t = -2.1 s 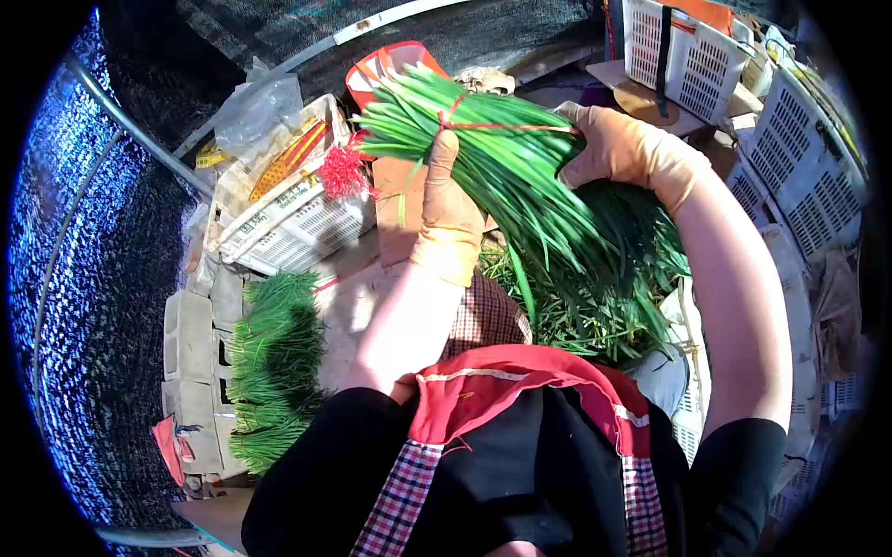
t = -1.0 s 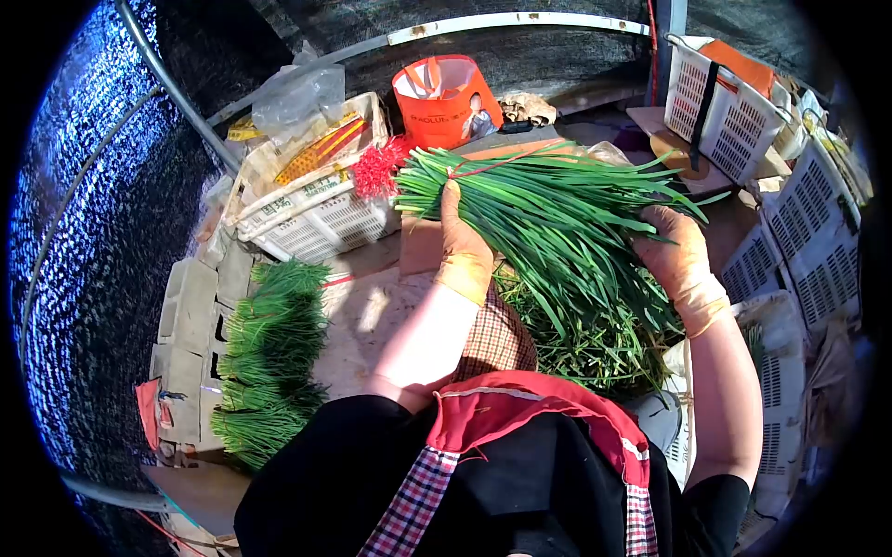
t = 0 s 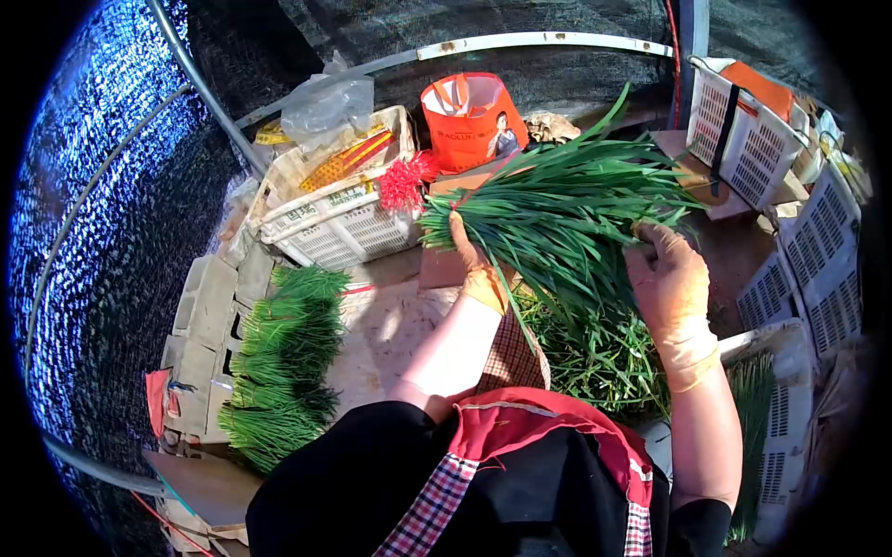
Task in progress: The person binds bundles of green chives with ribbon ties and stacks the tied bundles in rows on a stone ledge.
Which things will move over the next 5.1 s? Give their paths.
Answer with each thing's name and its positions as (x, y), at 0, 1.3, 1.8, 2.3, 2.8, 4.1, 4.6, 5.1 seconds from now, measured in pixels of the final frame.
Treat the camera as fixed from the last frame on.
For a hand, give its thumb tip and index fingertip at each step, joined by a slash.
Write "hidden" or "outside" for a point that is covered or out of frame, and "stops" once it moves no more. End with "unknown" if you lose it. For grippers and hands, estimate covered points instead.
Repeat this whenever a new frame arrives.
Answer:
tied bundle of green chives: (551, 220) (560, 217) (520, 280) (534, 313) (533, 323) (528, 328) stops
left hand: (447, 214)/(497, 193) (460, 205)/(507, 185) (458, 269)/(488, 249) (478, 370)/(493, 363) (501, 335)/(516, 324) (515, 347)/(523, 329) stops
right hand: (634, 246)/(641, 227) (661, 355)/(666, 346) (566, 320)/(564, 264) (535, 350)/(519, 329) (555, 385)/(541, 363) (567, 324)/(587, 303) (556, 315)/(562, 315) (553, 312)/(559, 313)

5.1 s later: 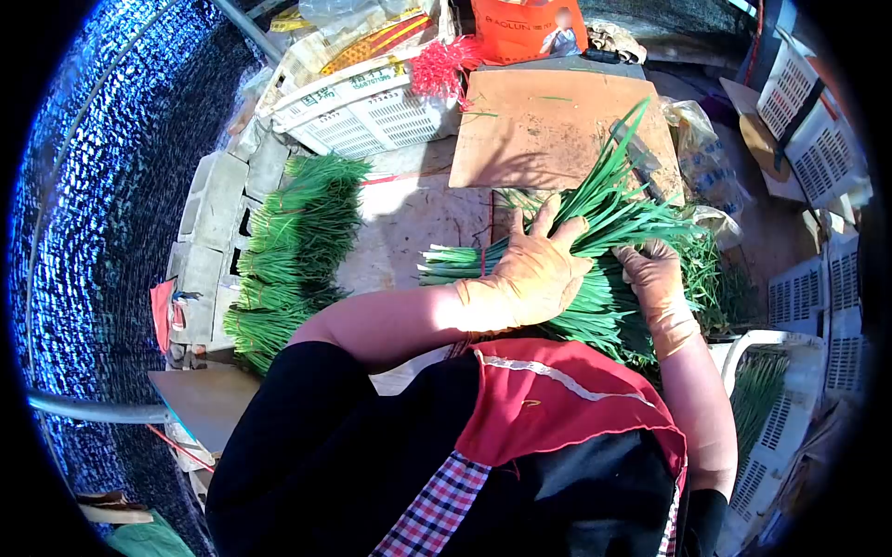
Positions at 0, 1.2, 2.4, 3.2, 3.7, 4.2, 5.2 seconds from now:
tied bundle of green chives: (578, 258) (576, 272) (579, 275) (581, 268) (577, 241) (598, 227) (590, 226)
left hand: (574, 281)/(581, 264) (565, 267)/(559, 203) (573, 256)/(552, 245) (571, 253)/(548, 243) (584, 221)/(561, 212) (600, 221)/(578, 211) (567, 196)/(556, 159)
right hand: (615, 248)/(620, 252) (650, 267)/(636, 268) (593, 298)/(594, 296) (634, 276)/(635, 257) (619, 265)/(609, 271) (571, 266)/(584, 274) (731, 297)/(741, 276)

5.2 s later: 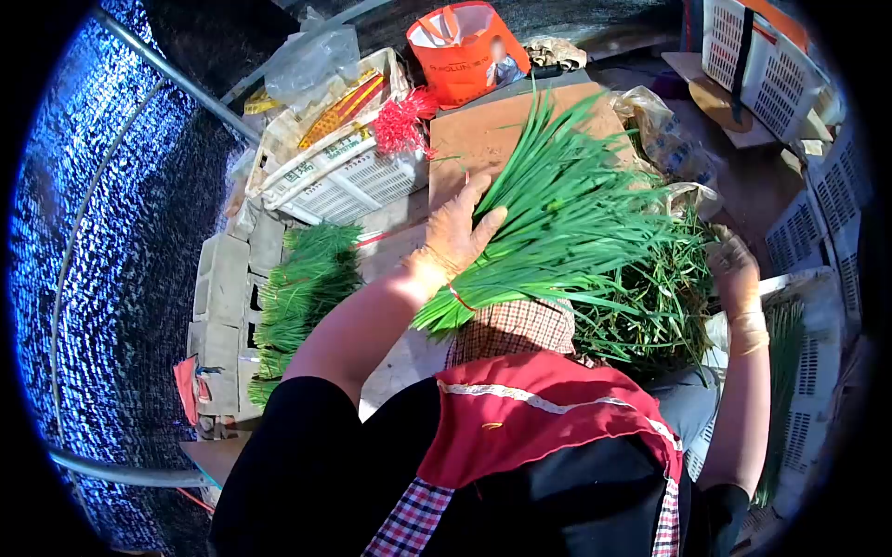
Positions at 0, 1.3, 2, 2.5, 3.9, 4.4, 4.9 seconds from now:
tied bundle of green chives: (537, 234) (543, 236) (551, 213) (548, 230) (567, 258) (564, 263) (554, 253)
left hand: (506, 213)/(492, 184) (518, 245)/(494, 184) (514, 231)/(491, 225) (501, 225)/(499, 223) (546, 299)/(554, 274) (539, 298)/(550, 269) (531, 261)/(545, 214)
right hand: (708, 259)/(713, 236) (702, 199)/(695, 194) (546, 308)/(525, 247) (537, 288)/(527, 252) (628, 232)/(626, 223) (672, 244)/(686, 239) (656, 231)/(655, 221)

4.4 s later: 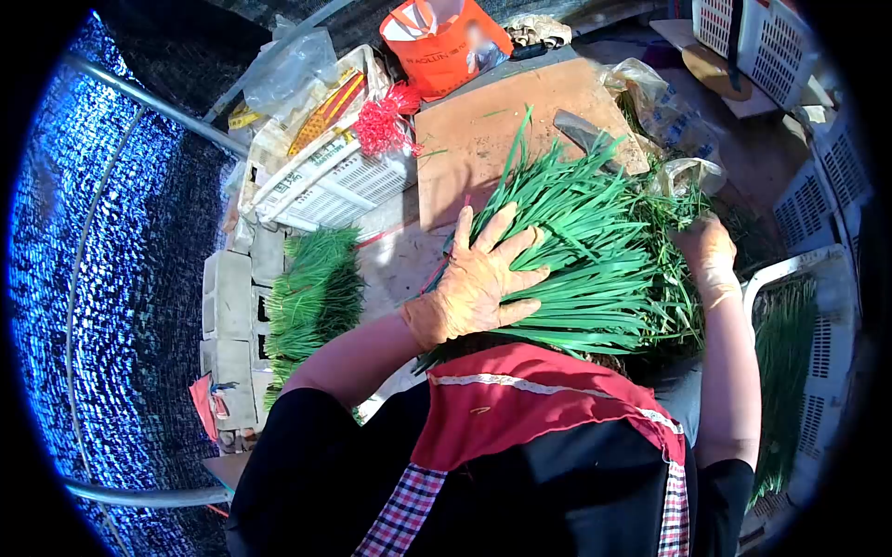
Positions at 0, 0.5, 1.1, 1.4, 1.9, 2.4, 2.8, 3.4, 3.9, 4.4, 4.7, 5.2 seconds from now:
tied bundle of green chives: (555, 267) (545, 256) (534, 238) (529, 242) (537, 242) (537, 243) (532, 246) (497, 238) (469, 216) (413, 171) (324, 280) (318, 280)
left hand: (530, 307)/(541, 275) (518, 268)/(530, 216) (494, 245)/(493, 187) (498, 251)/(498, 189) (503, 251)/(504, 188) (504, 250)/(506, 188) (508, 249)/(512, 185) (434, 304)/(448, 250) (349, 247)/(387, 246) (348, 314)/(302, 260) (264, 327)/(248, 319) (371, 227)/(375, 227)
right hand: (676, 233)/(690, 225) (655, 224)/(654, 211) (515, 345)/(512, 277) (537, 265)/(544, 229) (544, 240)/(572, 216) (544, 240)/(559, 218) (558, 244)/(564, 243) (677, 268)/(677, 270) (478, 267)/(407, 219) (301, 270)/(311, 234) (370, 243)/(385, 201) (579, 263)/(589, 248)

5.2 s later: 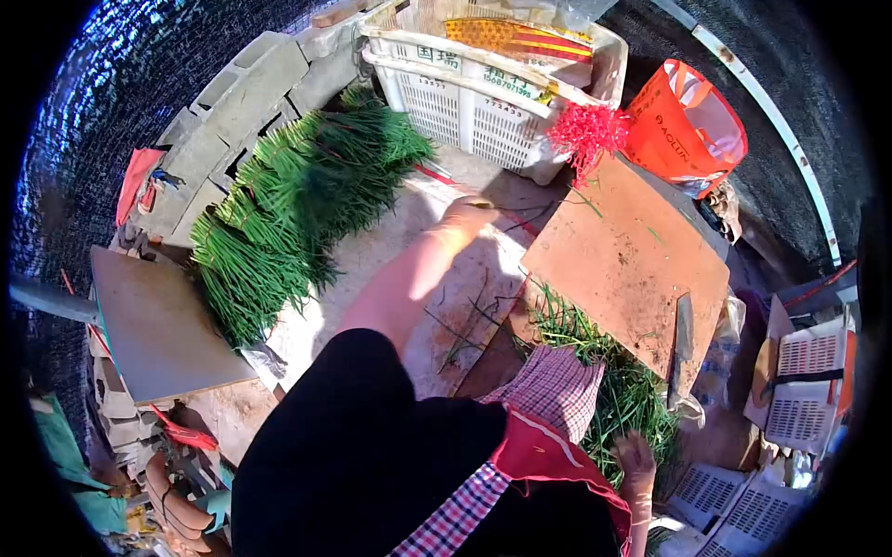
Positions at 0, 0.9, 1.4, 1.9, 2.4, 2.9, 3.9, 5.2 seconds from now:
red ribbon tie: hidden (576, 180) (575, 212) (602, 324) (611, 289) (603, 300) (627, 292) (627, 292)
left hand: (494, 211)/(494, 212) (575, 170)/(564, 174) (564, 249)/(555, 246) (597, 292)/(598, 290) (576, 248)/(585, 244) (578, 244)/(579, 236) (562, 458)/(594, 434) (378, 521)/(322, 470)
right hand: (624, 447)/(630, 434) (622, 440)/(629, 428) (626, 441)/(640, 420) (635, 365)/(631, 346) (672, 329)/(672, 329) (661, 323)/(663, 303) (574, 527)/(576, 517) (612, 538)/(619, 524)

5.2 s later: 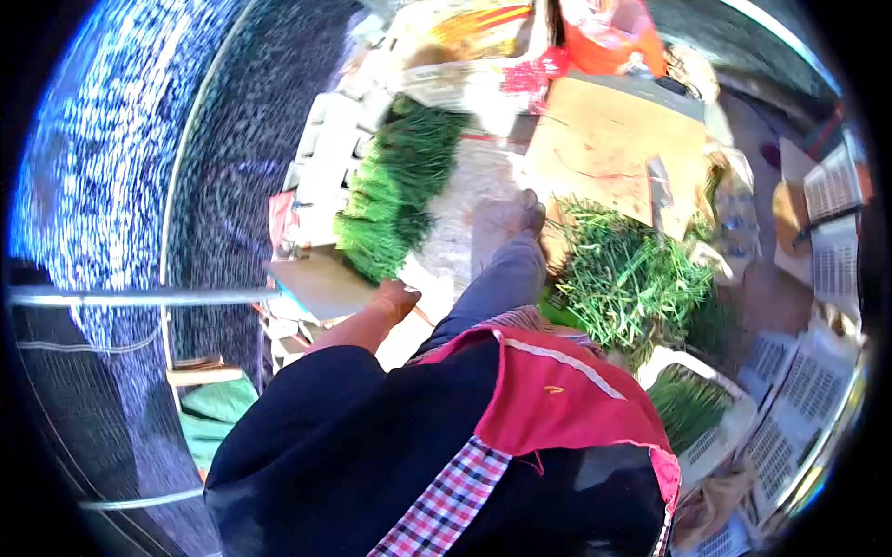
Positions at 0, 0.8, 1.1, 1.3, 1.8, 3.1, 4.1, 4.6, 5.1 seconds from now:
tied bundle of green chives: hidden hidden hidden hidden (378, 126) (397, 133) (389, 135) stops
tied bundle of green chives: hidden (433, 111) (433, 111) (433, 111) (433, 111) (433, 111) (404, 119) stops
left hand: (418, 296)/(402, 286) (361, 275)/(364, 289) (346, 276)/(352, 287) (338, 269)/(343, 270) (375, 147)/(380, 151) (399, 149)/(393, 146) (399, 149)/(391, 145) (394, 150)/(391, 143) (383, 155)/(374, 146)
right hand: (617, 360)/(628, 351) (510, 183)/(527, 185) (494, 134)/(509, 137) (426, 119)/(435, 123) (398, 125)/(397, 117) (413, 136)/(412, 134) (402, 120)/(395, 103) (399, 140)/(393, 124) (395, 160)/(395, 144)

